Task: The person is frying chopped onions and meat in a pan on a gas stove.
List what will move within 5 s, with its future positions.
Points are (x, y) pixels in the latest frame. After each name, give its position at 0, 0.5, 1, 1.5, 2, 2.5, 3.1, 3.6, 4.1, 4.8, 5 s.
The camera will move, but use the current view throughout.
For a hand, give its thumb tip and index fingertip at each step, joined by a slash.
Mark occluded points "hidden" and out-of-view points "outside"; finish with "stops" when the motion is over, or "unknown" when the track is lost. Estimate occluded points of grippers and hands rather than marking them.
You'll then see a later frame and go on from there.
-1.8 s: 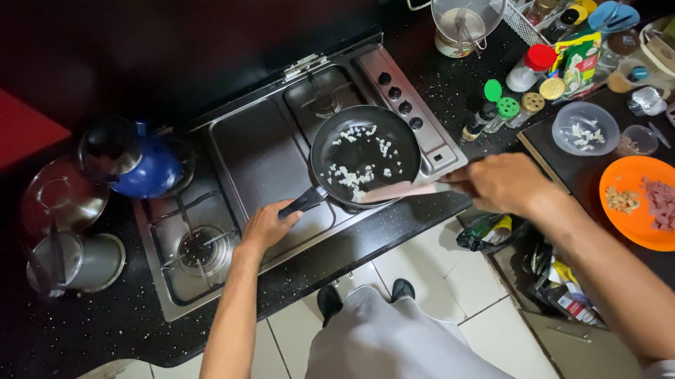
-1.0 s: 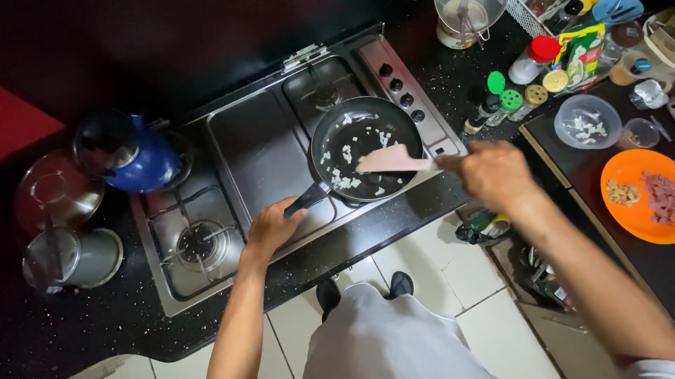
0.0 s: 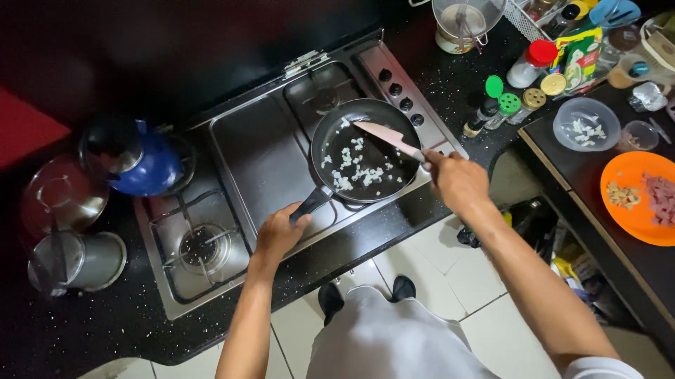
pink spatula: (400, 143) (420, 169) (398, 151) (396, 159) (403, 162) (410, 173) (409, 192) (389, 169) (369, 160) (403, 164) (398, 140)
chopped white onion pieces: (358, 165) (366, 172) (364, 155) (361, 163) (367, 169) (367, 167) (364, 157) (367, 146) (359, 159) (368, 170) (369, 169)
right hand: (434, 173)/(425, 155) (488, 185)/(492, 178) (442, 181)/(429, 160) (437, 182)/(427, 164) (456, 171)/(431, 158) (474, 165)/(462, 156) (476, 207)/(476, 195) (437, 191)/(422, 172) (412, 179)/(401, 164) (443, 177)/(432, 162) (434, 164)/(423, 146)

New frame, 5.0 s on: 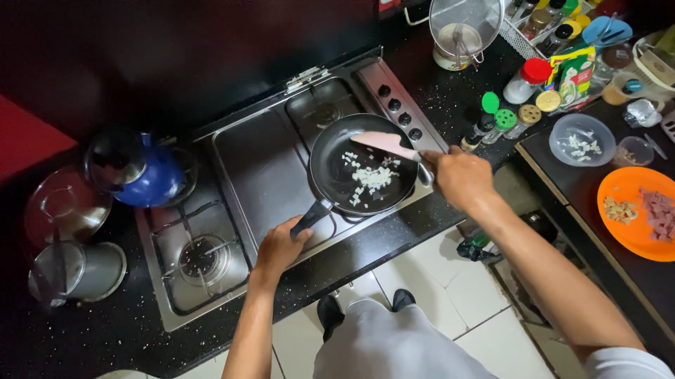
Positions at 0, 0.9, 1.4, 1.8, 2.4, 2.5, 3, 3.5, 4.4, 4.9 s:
pink spatula: (399, 148) (423, 149) (409, 190) (399, 159) (399, 183) (416, 178) (411, 171) (404, 166) (414, 156) (384, 156)
chopped white onion pieces: (370, 177) (380, 180) (363, 178) (357, 161) (364, 172) (368, 181) (367, 174) (370, 179) (363, 177) (343, 163)
left hand: (310, 230)/(306, 214) (312, 230)/(304, 213) (310, 230)/(303, 214) (310, 233)/(303, 217) (311, 232)/(307, 215) (311, 233)/(307, 217) (321, 243)/(314, 232) (370, 263)/(368, 268) (344, 252)/(342, 247) (343, 252)/(341, 248)
right hand: (435, 172)/(424, 155) (465, 124)/(467, 121) (478, 170)/(462, 168) (444, 177)/(433, 161) (449, 195)/(427, 175) (467, 195)/(459, 183) (449, 197)/(444, 184) (435, 200)/(428, 178) (481, 143)/(467, 137) (433, 190)/(418, 168)

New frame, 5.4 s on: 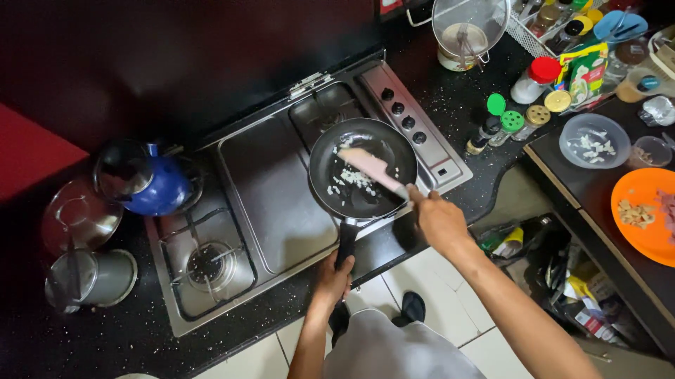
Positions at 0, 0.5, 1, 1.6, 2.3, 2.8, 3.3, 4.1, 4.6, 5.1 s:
pink spatula: (383, 177) (395, 178) (396, 168) (420, 190) (395, 182) (400, 164) (383, 169) (409, 167) (415, 171) (396, 168)
chopped white onion pieces: (353, 179) (349, 174) (348, 170) (359, 177) (355, 173) (351, 179) (352, 180) (359, 185) (359, 182) (357, 165)
right hand: (423, 214)/(416, 188) (436, 213)/(425, 189) (422, 205)/(419, 185) (477, 214)/(460, 191) (431, 210)/(424, 194) (431, 197)/(428, 180) (415, 198)/(410, 182) (465, 177)/(449, 171) (474, 173)/(462, 170) (440, 192)/(428, 179)

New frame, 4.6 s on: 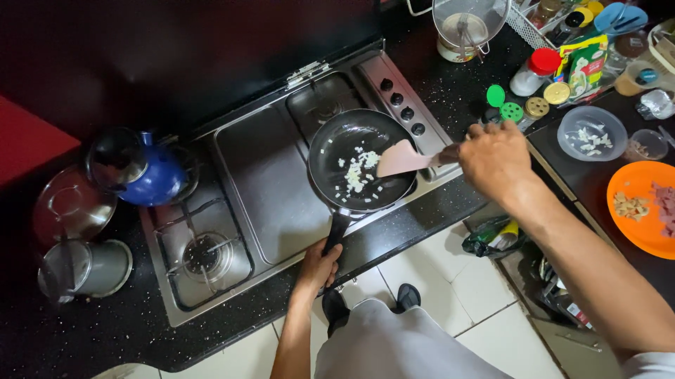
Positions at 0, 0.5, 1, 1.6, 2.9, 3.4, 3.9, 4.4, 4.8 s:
pink spatula: (416, 160) (396, 157) (398, 154) (390, 168) (396, 176) (410, 182) (395, 175) (392, 162) (395, 164)
chopped white onion pieces: (359, 171) (357, 154) (361, 166) (351, 157) (350, 168) (356, 166) (358, 150) (359, 166) (361, 167)
right hand: (475, 163)/(463, 160) (440, 182)/(428, 168) (437, 190)/(426, 167) (434, 194)/(422, 177) (434, 203)/(434, 186) (453, 167)/(442, 161) (437, 185)/(426, 171) (429, 185)/(420, 170) (430, 187)/(420, 171)

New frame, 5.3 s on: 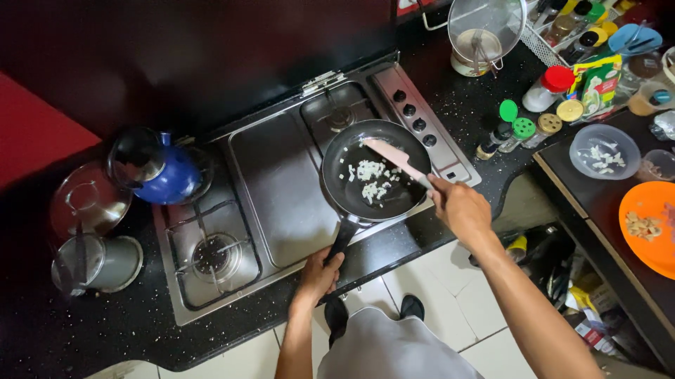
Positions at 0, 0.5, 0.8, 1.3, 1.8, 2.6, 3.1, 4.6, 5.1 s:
pink spatula: (403, 163) (419, 181) (407, 201) (401, 178) (401, 184) (416, 168) (414, 163) (425, 202) (413, 184)
chopped white onion pieces: (371, 177) (370, 185) (367, 183) (369, 162) (364, 173) (372, 185) (366, 183) (368, 184) (365, 178)
right hand: (430, 196)/(426, 181) (460, 210)/(450, 191) (450, 221)/(443, 203) (439, 209)/(427, 189) (444, 208)/(433, 186) (468, 175)/(465, 172) (475, 143)/(480, 139) (474, 219)/(462, 201) (458, 210)/(439, 188)

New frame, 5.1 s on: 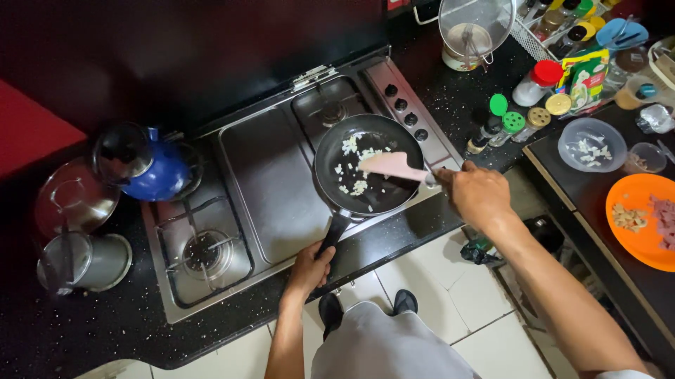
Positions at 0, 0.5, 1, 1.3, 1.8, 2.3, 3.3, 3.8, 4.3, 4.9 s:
pink spatula: (406, 171) (407, 174) (400, 196) (391, 180) (394, 182) (403, 197) (418, 192) (410, 180) (397, 197) (391, 184)
chopped white onion pieces: (358, 166) (363, 177) (360, 175) (360, 166) (362, 164) (361, 177) (362, 171) (359, 168) (357, 181) (362, 183)
right hand: (451, 196)/(432, 175) (445, 202)/(438, 181) (441, 215)/(432, 199) (431, 200)/(423, 182) (440, 202)/(426, 180) (452, 212)/(440, 195) (469, 190)/(454, 180) (464, 207)/(442, 179) (444, 212)/(433, 195) (437, 200)/(422, 179)

